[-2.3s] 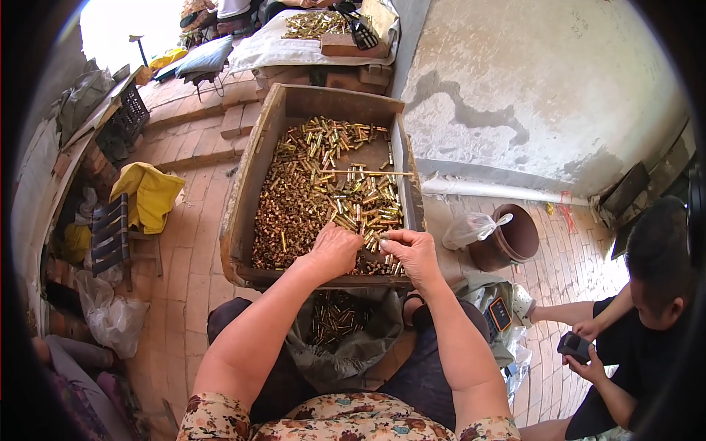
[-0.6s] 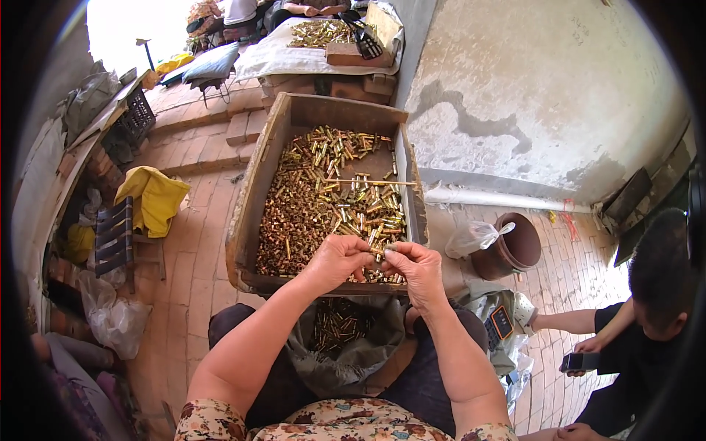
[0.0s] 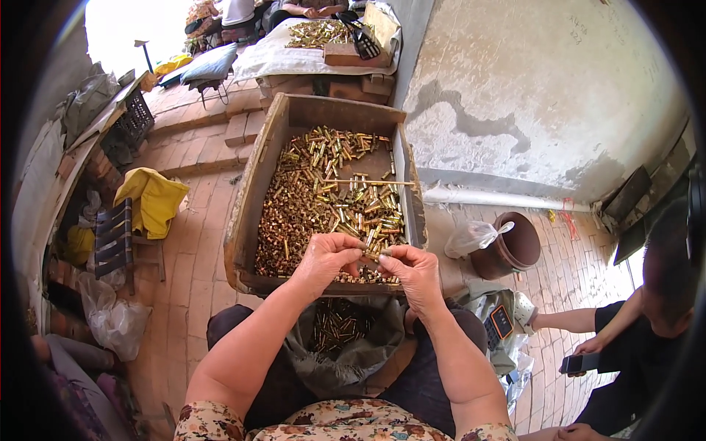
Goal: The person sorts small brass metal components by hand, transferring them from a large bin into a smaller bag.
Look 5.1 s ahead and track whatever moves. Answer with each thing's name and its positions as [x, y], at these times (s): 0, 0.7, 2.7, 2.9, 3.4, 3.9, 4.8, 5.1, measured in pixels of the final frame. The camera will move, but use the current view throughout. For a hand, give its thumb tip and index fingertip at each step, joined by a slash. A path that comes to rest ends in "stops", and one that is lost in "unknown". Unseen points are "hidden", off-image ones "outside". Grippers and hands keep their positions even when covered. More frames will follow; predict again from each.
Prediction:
left hand: [359, 252]/[364, 251] [362, 254]/[362, 253] [356, 256]/[363, 253] [343, 248]/[349, 246] [343, 247]/[350, 245] [345, 247]/[351, 244] [356, 253]/[360, 249] [360, 258]/[361, 253]
right hand: [384, 259]/[382, 254] [385, 259]/[386, 253] [382, 258]/[383, 240] [569, 241]/[520, 159] [663, 324]/[657, 337] unknown

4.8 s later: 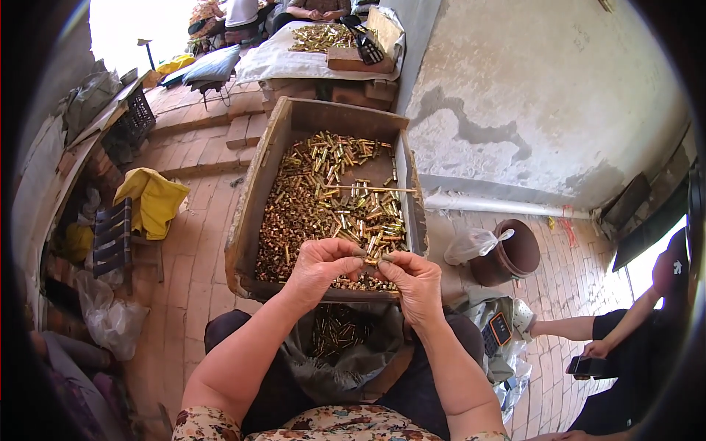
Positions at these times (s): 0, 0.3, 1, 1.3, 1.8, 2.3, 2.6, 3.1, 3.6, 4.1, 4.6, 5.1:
small brass component: [372, 261] [373, 266] [372, 268] [372, 269] [375, 276] [373, 281] [374, 280] [374, 275] [372, 276] [376, 274] stops
left hand: [358, 260]/[362, 256] [362, 266]/[363, 260] [361, 269]/[363, 264] [363, 272]/[365, 267] [366, 278]/[371, 274] [364, 281]/[368, 278] [365, 281]/[369, 278] [363, 277]/[368, 275] [362, 278]/[369, 275] [363, 276]/[370, 274] [367, 278]/[373, 273] [362, 272]/[368, 268]
right hand: [384, 265]/[383, 258] [384, 271]/[386, 263] [382, 276]/[386, 269] [381, 274]/[383, 268] [386, 279]/[391, 273] [385, 282]/[389, 277] [385, 281]/[389, 276] [386, 275]/[385, 269] [384, 278]/[384, 271] [386, 278]/[387, 272] [391, 276]/[392, 271] [392, 274]/[393, 269]

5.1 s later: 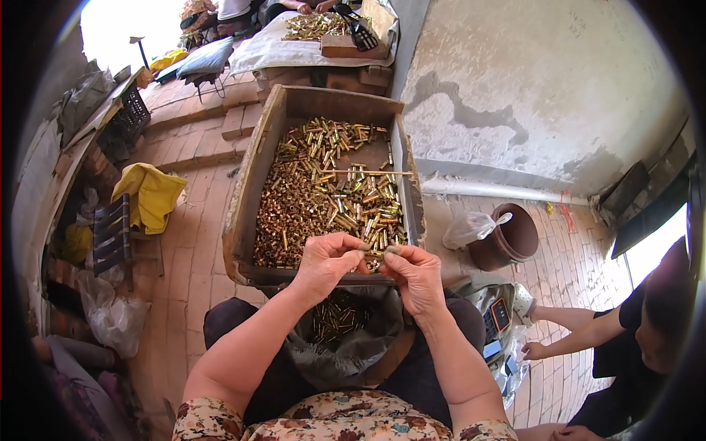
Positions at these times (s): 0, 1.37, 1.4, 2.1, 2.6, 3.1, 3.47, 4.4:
small brass component: [375, 252] [375, 267] [376, 267] hidden hidden hidden hidden hidden
left hand: [360, 255]/[365, 250] [365, 268]/[368, 260] [366, 269]/[368, 262] [353, 259]/[353, 257] [358, 256]/[358, 255] [355, 252]/[354, 254] [361, 246]/[363, 241] [343, 253]/[343, 249]
right hand: [390, 256]/[391, 250] [390, 263]/[391, 258] [389, 264]/[390, 260] [398, 260]/[394, 253] [379, 242]/[371, 236] [369, 238]/[367, 236] [376, 245]/[372, 240] [366, 251]/[362, 249]

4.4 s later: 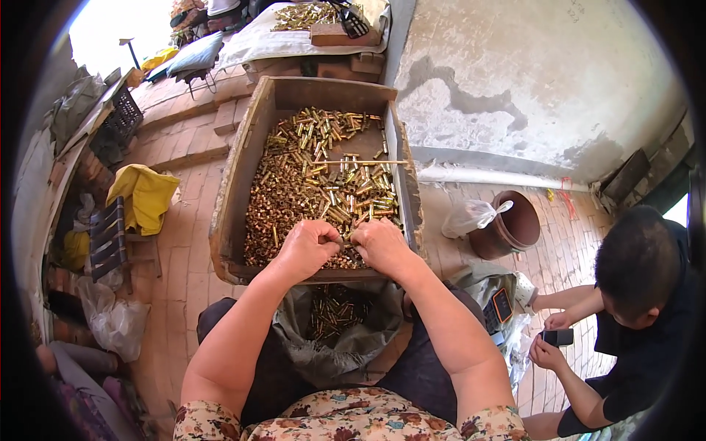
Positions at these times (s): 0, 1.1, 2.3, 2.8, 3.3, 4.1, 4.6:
small brass component: [347, 238] [352, 239] [354, 237] [357, 237] [356, 255] [352, 310] hidden
left hand: [336, 249]/[335, 244] [344, 239]/[346, 232] [340, 238]/[343, 237] [345, 242]/[346, 238] [347, 256]/[350, 250] [341, 263]/[341, 262] [335, 238]/[334, 234]
right hand: [361, 245]/[356, 242] [363, 240]/[362, 231] [369, 236]/[369, 233] [370, 235]/[372, 233] [370, 247]/[369, 245] [363, 295]/[358, 293] [364, 241]/[365, 236]

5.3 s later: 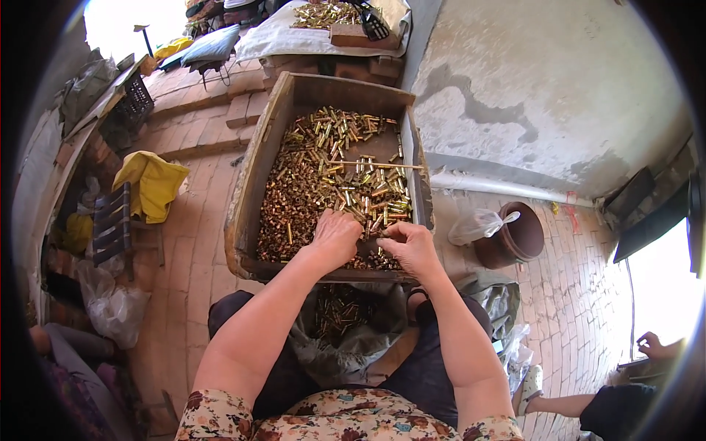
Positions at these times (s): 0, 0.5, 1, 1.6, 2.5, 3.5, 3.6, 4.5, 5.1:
small brass component: hidden [381, 236] [387, 236] [380, 245] [380, 243] [378, 246] [378, 246] [375, 260] [377, 265]
left hand: [348, 238]/[349, 239] [354, 244]/[358, 241] [360, 245]/[362, 241] [369, 244]/[370, 240] [369, 243]/[370, 240] [366, 252]/[368, 250] [366, 252]/[368, 250] [365, 264]/[374, 254] [367, 267]/[374, 261]
right hand: [381, 242]/[385, 238] [387, 244]/[387, 239] [395, 241]/[392, 238] [388, 249]/[386, 247] [390, 244]/[387, 242] [389, 245]/[388, 240] [389, 245]/[388, 240] [388, 252]/[388, 249] [390, 258]/[389, 253]

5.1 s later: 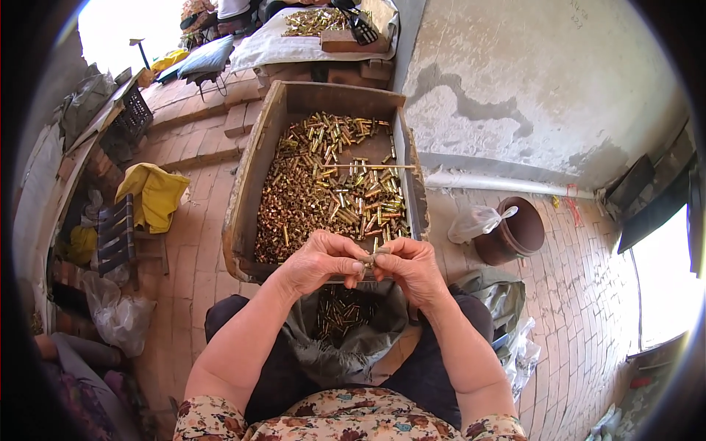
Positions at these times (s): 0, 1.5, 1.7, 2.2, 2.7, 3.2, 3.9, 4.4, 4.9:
small brass component: hidden hidden hidden [389, 238] [378, 242] [373, 238] [376, 238] [378, 239] [381, 245]
left hand: [359, 265]/[366, 259] [362, 251]/[367, 252] [361, 250]/[365, 251] [370, 246]/[367, 243] [361, 233]/[366, 231] [362, 234]/[368, 234] [365, 239]/[367, 236] [367, 242]/[370, 239] [371, 246]/[375, 241]
right hand: [383, 255]/[381, 251] [391, 244]/[388, 239] [387, 239]/[389, 231] [397, 241]/[398, 234] [387, 247]/[383, 241] [384, 241]/[382, 238] [386, 238]/[389, 234] [389, 237]/[392, 235] [392, 240]/[395, 237]

